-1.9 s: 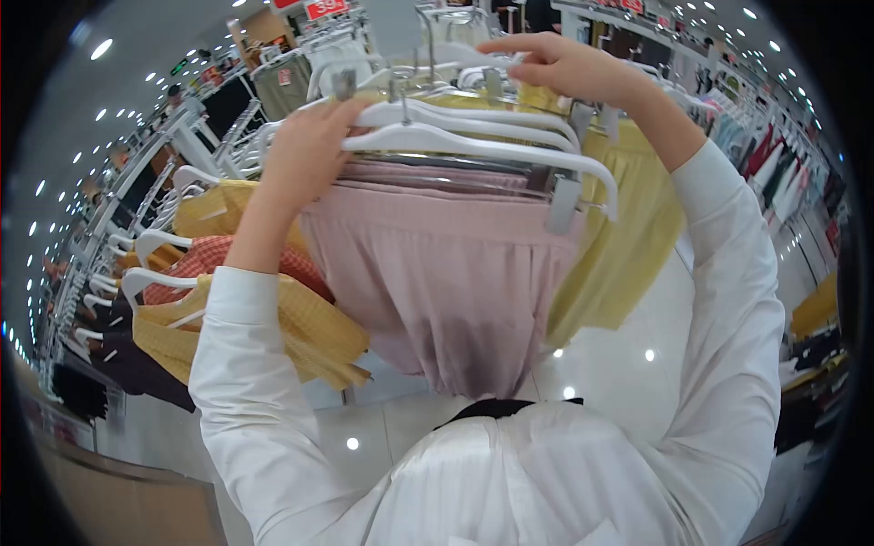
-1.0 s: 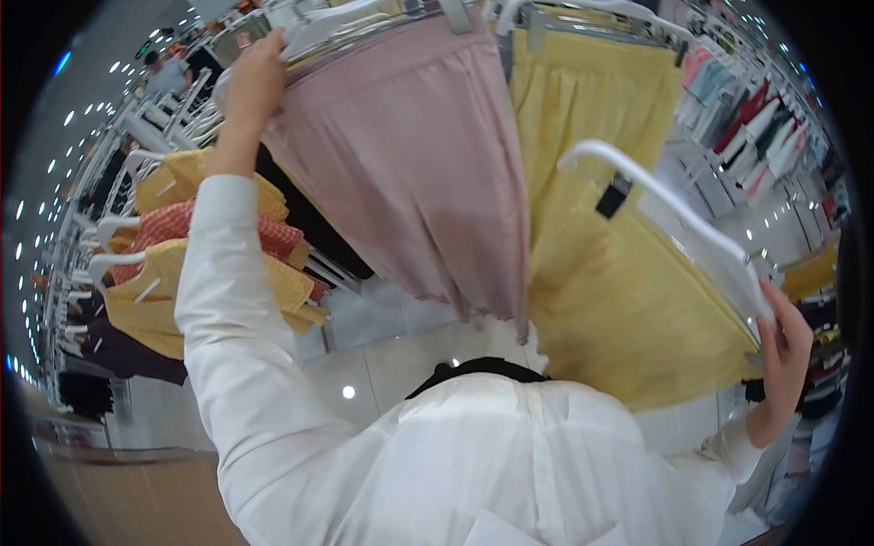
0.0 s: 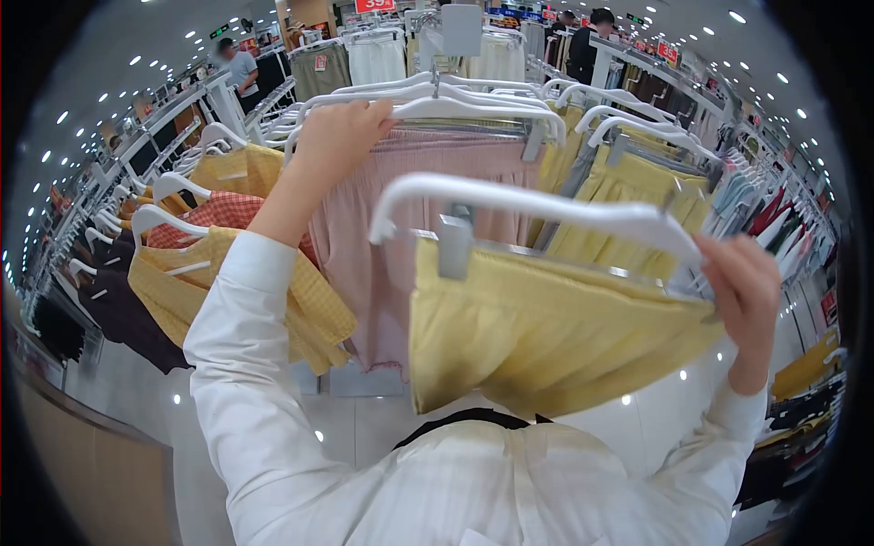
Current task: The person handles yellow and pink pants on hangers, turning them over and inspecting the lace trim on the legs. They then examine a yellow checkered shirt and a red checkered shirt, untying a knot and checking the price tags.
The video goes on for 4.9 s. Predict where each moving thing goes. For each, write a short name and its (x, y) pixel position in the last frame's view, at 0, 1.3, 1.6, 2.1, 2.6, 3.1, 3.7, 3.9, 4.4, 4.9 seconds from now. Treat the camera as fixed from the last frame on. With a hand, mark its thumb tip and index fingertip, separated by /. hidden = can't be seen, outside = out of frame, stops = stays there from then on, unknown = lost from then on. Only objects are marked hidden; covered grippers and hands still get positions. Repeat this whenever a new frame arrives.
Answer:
yellow lace-trimmed pants on a hanger: (546, 328) (460, 272) (453, 280) (421, 303) (444, 318) (438, 421) (455, 469) (478, 462) (503, 463) (460, 431)
pink ruffle-cuffed pants on a hanger: (382, 239) (443, 151) stops
left hand: (391, 125)/(377, 117) (370, 322)/(374, 309) (377, 360)/(378, 350) (362, 421)/(364, 408) (387, 428)/(386, 419) (337, 448)/(399, 440) (347, 495)/(393, 471) (358, 516)/(411, 483) (359, 532)/(437, 479) (344, 416)/(378, 373)
right hand: (705, 268)/(701, 235) (592, 188)/(593, 169) (528, 303)/(525, 295) (517, 382)/(516, 379) (477, 449)/(476, 439) (567, 456)/(533, 430) (562, 514)/(549, 483) (620, 484)/(587, 454) outside/(559, 490) (573, 518)/(497, 434)

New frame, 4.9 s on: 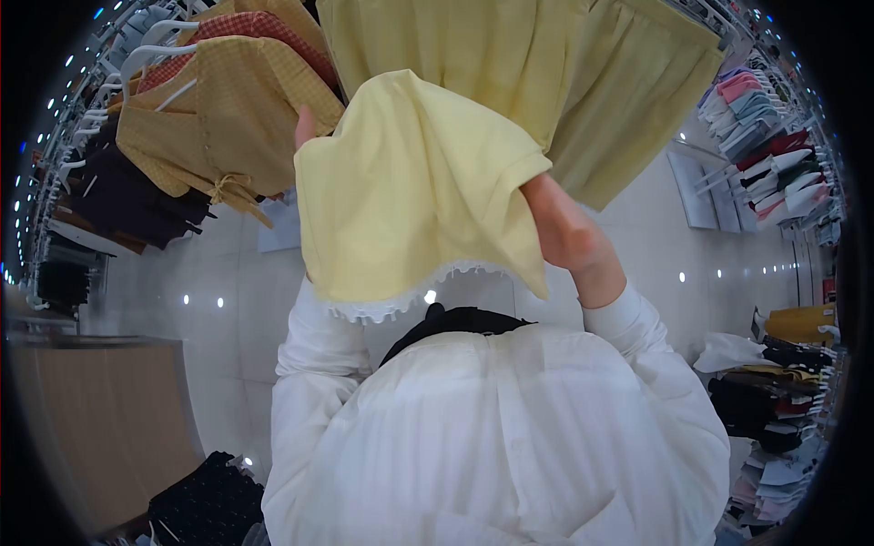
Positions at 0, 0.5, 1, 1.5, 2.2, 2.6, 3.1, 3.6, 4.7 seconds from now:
yellow lace-trimmed pants on a hanger: (437, 130) (375, 85) (370, 73) (402, 82) (406, 77) (413, 72) (520, 129) (457, 154) (488, 189)
left hand: (309, 133)/(353, 102) (277, 108)/(321, 81) (232, 165)/(294, 122) (286, 193)/(316, 167) (350, 231)/(352, 225) (319, 222)/(330, 220) (460, 286)/(492, 212) (415, 134)/(411, 89) (315, 270)/(324, 260)
right hand: (588, 236)/(483, 149) (480, 134)/(460, 64) (476, 95)/(480, 53) (514, 118)/(500, 95) outside outside unknown

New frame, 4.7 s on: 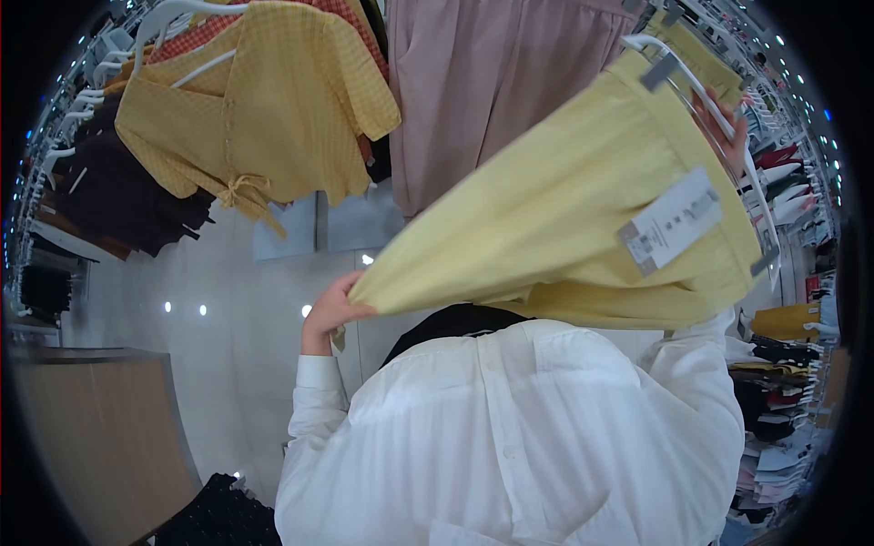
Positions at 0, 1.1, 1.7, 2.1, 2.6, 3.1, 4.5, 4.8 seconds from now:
yellow lace-trimmed pants on a hanger: (587, 218) (560, 261) (550, 246) (559, 235) (569, 241) (578, 239) (640, 283) (677, 285)
pink ruffle-cuffed pants on a hanger: (478, 82) (478, 82) (478, 82) (478, 82) (478, 82) (478, 82) (540, 80) (475, 135)
left hand: (373, 289)/(379, 278) (494, 126)/(511, 121) (406, 239)/(421, 196) (404, 173)/(419, 153) (481, 216)/(470, 180) (487, 203)/(481, 177) outside (390, 49)/(355, 38)
right hand: (743, 125)/(724, 115) (540, 116)/(492, 102) (582, 120)/(572, 130) (601, 109)/(588, 118) (612, 125)/(597, 130) (632, 138)/(618, 138) (728, 280)/(742, 281) (778, 252)/(791, 248)

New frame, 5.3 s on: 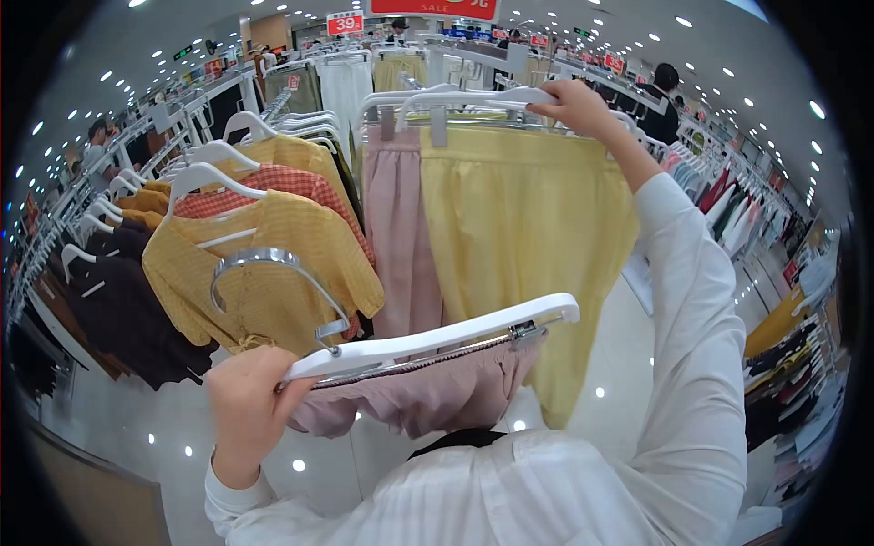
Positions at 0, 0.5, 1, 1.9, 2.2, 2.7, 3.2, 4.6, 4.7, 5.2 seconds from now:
yellow lace-trimmed pants on a hanger: (519, 232) (456, 219) (469, 242) stops
pink ruffle-cuffed pants on a hanger: (417, 389) (405, 396) (462, 386) (508, 322) (505, 297) (486, 350) (483, 347) (475, 393) (474, 392) (464, 374)
left hand: (317, 375)/(289, 373) (327, 338)/(306, 337) (419, 279)/(402, 251) (352, 362)/(351, 356) (358, 410)/(346, 410) (372, 356)/(410, 342) (323, 381)/(354, 356) (454, 348)/(443, 326) (442, 340)/(434, 325) (417, 314)/(424, 306)
right hand: (531, 109)/(542, 102) (499, 130)/(506, 102) (519, 260)/(503, 221) (648, 145)/(655, 134) (670, 142)/(665, 118) (564, 254)/(560, 230) (574, 234)/(570, 221) (498, 319)/(479, 311) (498, 317)/(480, 314) (489, 309)/(477, 312)

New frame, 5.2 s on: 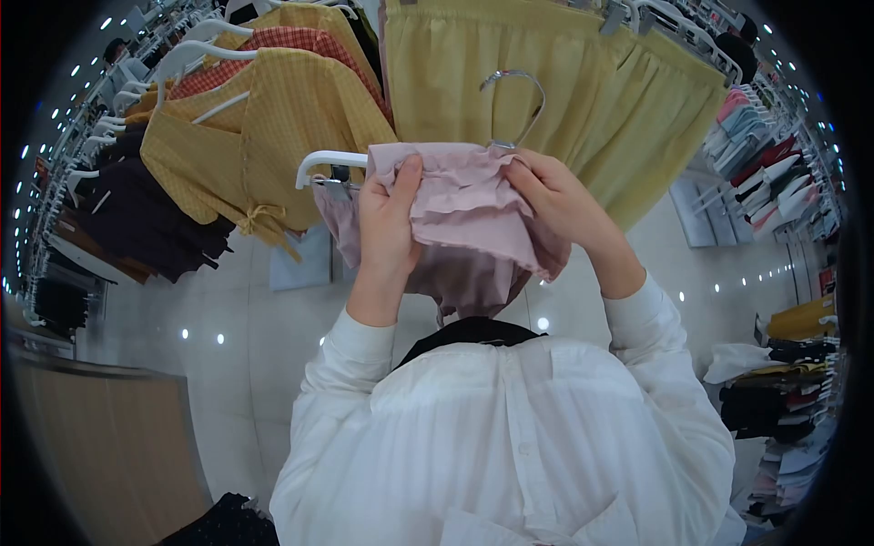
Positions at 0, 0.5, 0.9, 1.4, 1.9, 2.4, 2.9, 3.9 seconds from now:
pink ruffle-cuffed pants on a hanger: (457, 239) (491, 137) (505, 88) (485, 101) (484, 100) (494, 114) (502, 122) (507, 129)
left hand: (411, 160)/(423, 153) (387, 164)/(416, 175) (386, 170)/(413, 178) (391, 188)/(410, 195) (393, 210)/(408, 213) (419, 272)/(419, 270) (393, 297)/(396, 286) (511, 325)/(517, 279)
right hand: (507, 165)/(493, 169) (595, 32)/(608, 59) outside outside outside outside (630, 60)/(629, 44) (563, 201)/(532, 196)

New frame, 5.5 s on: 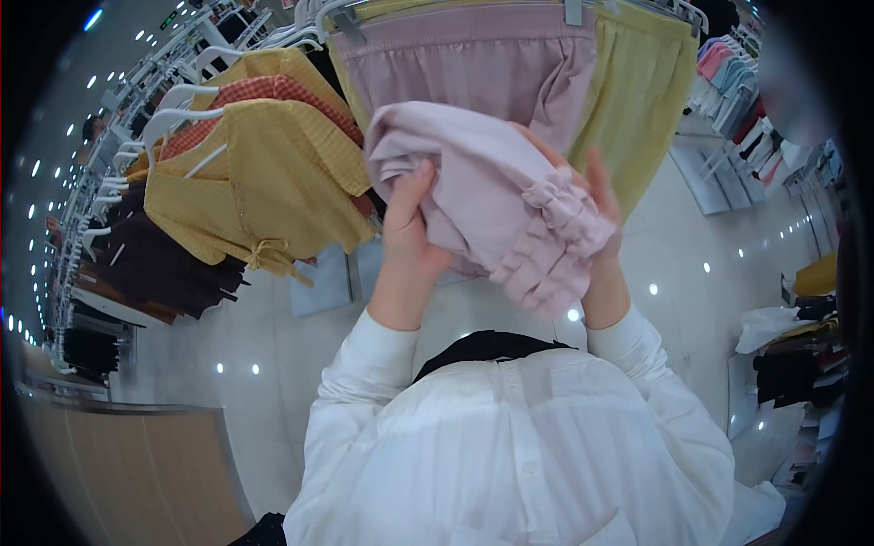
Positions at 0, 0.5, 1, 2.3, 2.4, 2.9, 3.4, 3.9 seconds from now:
pink ruffle-cuffed pants on a hanger: (478, 136) (475, 138) (440, 154) (456, 136) (455, 137) (442, 133) (449, 129) (457, 130)
left hand: (423, 171)/(439, 138) (478, 235)/(480, 211) unknown
right hand: (603, 154)/(536, 140) (503, 200)/(498, 155) (530, 206)/(518, 179) (564, 158)/(557, 146) (561, 164)/(549, 151) (553, 154)/(538, 141) (528, 156)/(522, 142) (447, 277)/(441, 263)

